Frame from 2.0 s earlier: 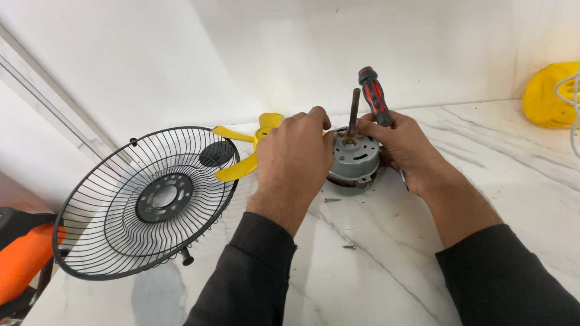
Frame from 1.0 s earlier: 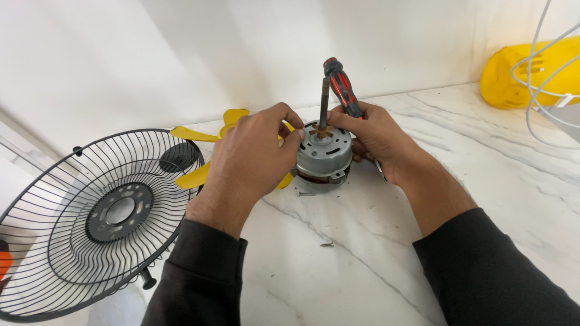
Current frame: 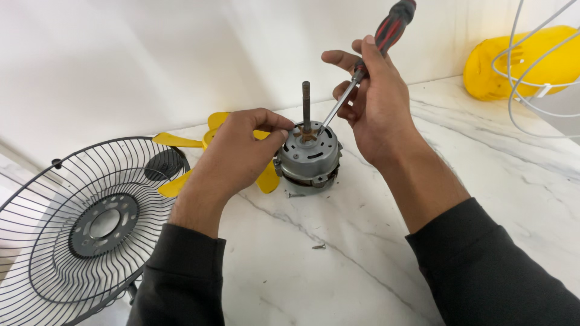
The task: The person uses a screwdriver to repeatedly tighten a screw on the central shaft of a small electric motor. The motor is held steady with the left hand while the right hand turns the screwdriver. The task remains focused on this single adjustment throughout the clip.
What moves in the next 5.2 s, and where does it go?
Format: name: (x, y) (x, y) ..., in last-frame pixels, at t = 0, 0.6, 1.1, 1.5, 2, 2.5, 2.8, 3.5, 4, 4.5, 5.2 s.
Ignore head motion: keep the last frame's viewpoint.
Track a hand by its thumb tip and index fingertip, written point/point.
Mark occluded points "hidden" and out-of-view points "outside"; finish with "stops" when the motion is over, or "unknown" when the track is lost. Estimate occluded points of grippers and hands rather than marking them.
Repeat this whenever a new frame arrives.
red and black screwdriver: (365, 67) (386, 58) (356, 46) (339, 38) (329, 37) (318, 35) (311, 35) (315, 35) (314, 44) (336, 41) (347, 58)
left hand: (284, 134)/(288, 131) (280, 129)/(279, 127) (286, 118)/(287, 126) (313, 141)/(295, 121) (314, 137)/(296, 123) (283, 126)/(296, 122) (283, 126)/(288, 122) (287, 127)/(280, 132) (280, 130)/(279, 125) (278, 130)/(280, 132) (281, 131)/(281, 132)
right hand: (371, 40)/(354, 45) (406, 33)/(379, 35) (367, 19)/(358, 8) (336, 18)/outside (316, 28)/(317, 1) (294, 47)/(301, 7) (300, 45)/(322, 8) (301, 42)/(306, 16) (301, 41)/(307, 18) (328, 32)/(333, 26) (343, 50)/(342, 52)

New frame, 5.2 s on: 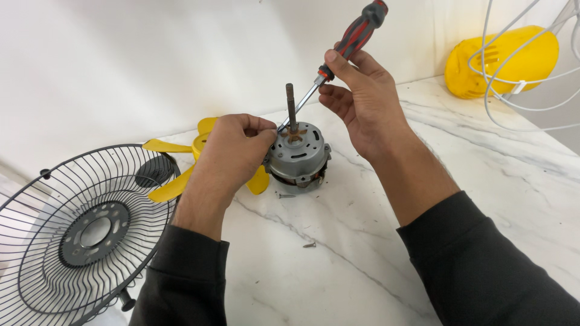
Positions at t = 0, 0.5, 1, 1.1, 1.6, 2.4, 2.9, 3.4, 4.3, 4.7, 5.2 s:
red and black screwdriver: (334, 62) (339, 71) (339, 75) (340, 76) (343, 84) (329, 97) (330, 97) (336, 90) (348, 84) (341, 84) (339, 89)
right hand: (330, 54)/(330, 57) (339, 62)/(338, 62) (339, 64)/(338, 66) (341, 65)/(341, 70) (346, 73)/(347, 78) (327, 91)/(328, 92) (329, 89)/(330, 91) (335, 84)/(336, 82) (351, 62)/(348, 79) (345, 63)/(338, 74) (341, 69)/(340, 83)

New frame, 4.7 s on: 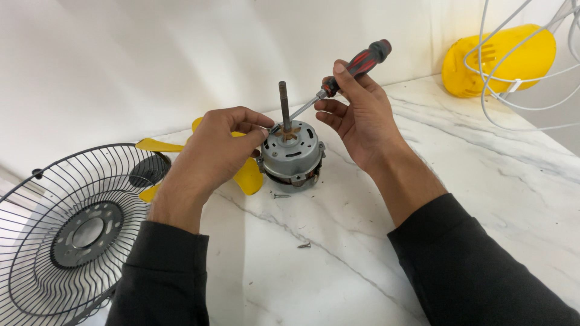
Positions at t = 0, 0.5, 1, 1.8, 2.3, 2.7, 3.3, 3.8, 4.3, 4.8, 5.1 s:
left hand: (263, 133)/(269, 128) (259, 131)/(261, 129) (261, 131)/(262, 129) (269, 131)/(257, 138) (268, 129)/(256, 136) (260, 132)/(256, 136) (263, 133)/(260, 134) (264, 130)/(261, 134) (266, 133)/(268, 129) (266, 134)/(267, 126) (266, 133)/(265, 134)
right hand: (339, 62)/(333, 73) (335, 68)/(334, 82) (335, 69)/(332, 83) (335, 70)/(332, 75) (332, 72)/(329, 75) (330, 74)/(328, 81) (333, 72)/(329, 81) (334, 73)/(330, 83) (333, 74)/(329, 86) stops

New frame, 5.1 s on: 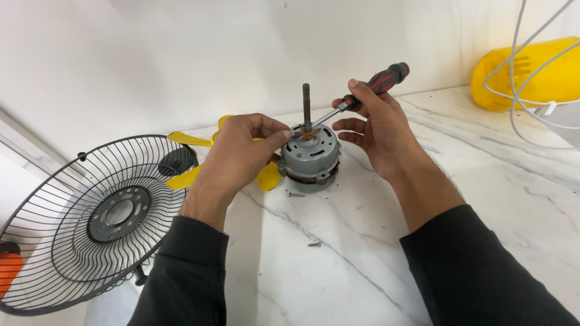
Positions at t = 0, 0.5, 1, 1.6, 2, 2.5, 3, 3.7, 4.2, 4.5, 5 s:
left hand: (287, 135)/(285, 136) (288, 134)/(285, 136) (285, 134)/(284, 135) (286, 132)/(283, 134) (288, 138)/(286, 134) (278, 136)/(279, 136) (284, 136)/(274, 145) stops

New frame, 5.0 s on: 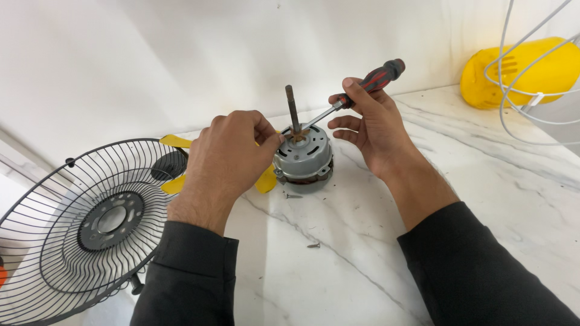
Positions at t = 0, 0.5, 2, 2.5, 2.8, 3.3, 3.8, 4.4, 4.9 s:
red and black screwdriver: (350, 98) (352, 95) (344, 83) (345, 86) (344, 88) stops
left hand: (275, 142)/(267, 146) (276, 140)/(275, 139) (274, 143)/(277, 141) (277, 142)/(279, 143) (274, 139)/(279, 140) (280, 141)/(281, 139) (281, 128)/(281, 131) (275, 132)/(285, 130) (277, 136)/(282, 134)
right hand: (346, 79)/(345, 86) (347, 76)/(344, 84) (344, 62)/(341, 62) (345, 64)/(342, 65) (343, 66)/(340, 68) (341, 68)/(340, 71) (342, 69)/(342, 75) (342, 71)/(343, 81) (344, 73)/(343, 84)

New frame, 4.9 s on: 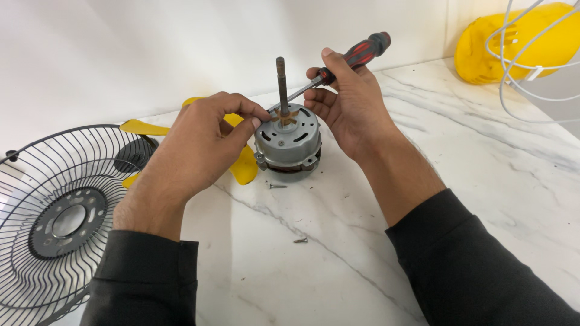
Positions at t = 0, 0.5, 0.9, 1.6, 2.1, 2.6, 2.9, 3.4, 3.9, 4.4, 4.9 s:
left hand: (255, 123)/(261, 120) (250, 131)/(251, 126) (252, 136)/(249, 131) (248, 121)/(247, 117) (254, 120)/(243, 117) (260, 125)/(248, 130) (258, 125)/(250, 126) (258, 123)/(249, 128) (259, 125)/(254, 127) (253, 129)/(254, 129) (259, 138)/(256, 138)
right hand: (328, 49)/(328, 63) (332, 44)/(333, 51) (325, 45)/(324, 49) (327, 49)/(328, 60) (329, 56)/(328, 66) (331, 58)/(328, 67) (330, 58)/(327, 66) (331, 58)/(328, 68) (331, 60)/(330, 71) (332, 61)/(331, 70) (334, 57)/(333, 64)

